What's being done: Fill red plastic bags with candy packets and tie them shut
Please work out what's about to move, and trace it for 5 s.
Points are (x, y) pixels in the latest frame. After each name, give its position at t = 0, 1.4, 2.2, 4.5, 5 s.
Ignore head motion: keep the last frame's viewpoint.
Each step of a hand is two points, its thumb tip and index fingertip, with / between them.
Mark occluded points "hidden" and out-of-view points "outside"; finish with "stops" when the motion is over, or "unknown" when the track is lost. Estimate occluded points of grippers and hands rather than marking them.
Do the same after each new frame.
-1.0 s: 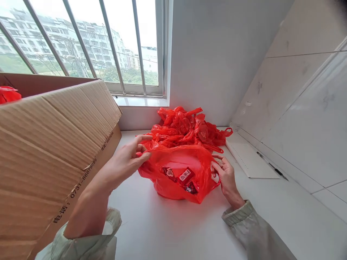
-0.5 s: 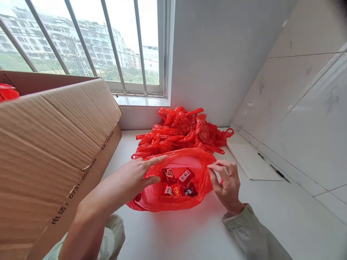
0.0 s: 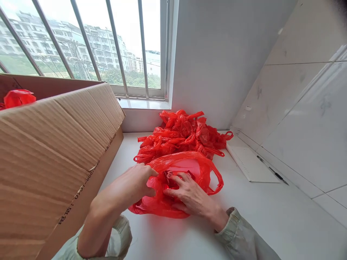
red plastic bag with candy: (176, 184) (173, 186) (173, 186) (176, 184) (207, 182)
right hand: (173, 203)/(165, 193) (188, 181)/(185, 181) (185, 184)/(182, 180) (264, 130)/(269, 124) (235, 153)/(228, 157)

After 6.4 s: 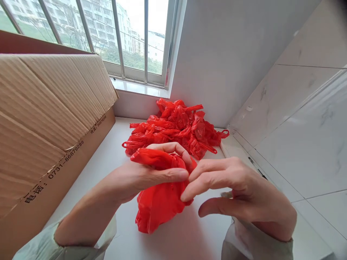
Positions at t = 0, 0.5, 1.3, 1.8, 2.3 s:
red plastic bag with candy: (162, 194) (175, 187) (170, 178) (170, 184) (164, 193)
left hand: (190, 166)/(191, 165) (174, 159)/(177, 170) (177, 157)/(170, 167) unknown
right hand: (200, 210)/(194, 212) (182, 147)/(168, 145) (191, 148)/(182, 148) (205, 152)/(198, 152) (184, 176)/(181, 166)

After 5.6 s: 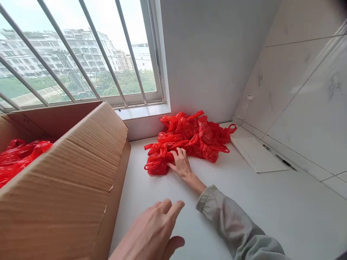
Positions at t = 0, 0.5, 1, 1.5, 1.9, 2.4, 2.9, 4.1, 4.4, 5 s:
red plastic bag with candy: (159, 161) (179, 172) (177, 175) (178, 177) (178, 179) (179, 173) (183, 174) (186, 173) (183, 172) (177, 170)
left hand: (175, 237)/(182, 208) (174, 169)/(178, 170) (175, 168)/(173, 169) (176, 174)/(175, 171) (175, 173)/(172, 174) (161, 170)/(161, 169) (170, 175)/(171, 178) (189, 177)/(182, 187) (173, 176)/(169, 184) unknown
right hand: (171, 162)/(170, 152) (187, 175)/(186, 167) (192, 170)/(188, 168) (187, 173)/(186, 162) (191, 169)/(187, 168) (199, 165)/(197, 161) (198, 163)/(196, 165) (199, 161)/(197, 158) stops

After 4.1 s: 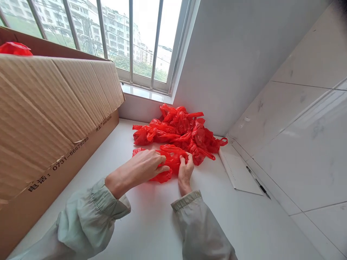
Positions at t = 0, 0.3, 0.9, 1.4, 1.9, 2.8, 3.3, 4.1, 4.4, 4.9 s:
red plastic bag with candy: (165, 163) (163, 162) (157, 159) (160, 160) (156, 167) (156, 161) (154, 163) (157, 167) stops
red and white candy packet: hidden hidden hidden hidden hidden hidden hidden (150, 167) (146, 169) (154, 154)
left hand: (168, 164)/(156, 171) (151, 161)/(142, 166) unknown
right hand: (183, 157)/(182, 154) (184, 156)/(184, 152) (183, 158)/(184, 153) (181, 161)/(184, 151) (180, 162)/(183, 153) (177, 164)/(181, 146) (168, 167)/(167, 164) (165, 166)/(163, 164) (170, 159)/(166, 160) (170, 161)/(167, 163)

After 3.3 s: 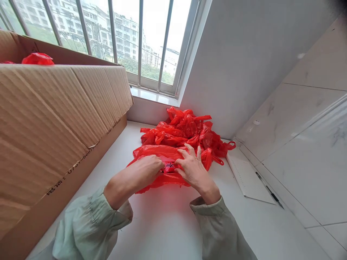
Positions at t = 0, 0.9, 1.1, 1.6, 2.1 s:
red and white candy packet: hidden (159, 171) (156, 172) (164, 157) (168, 156)
right hand: (178, 170)/(176, 168) (174, 170)/(171, 167) (179, 162)/(175, 163) (179, 164)/(176, 166) (168, 158)/(168, 159)

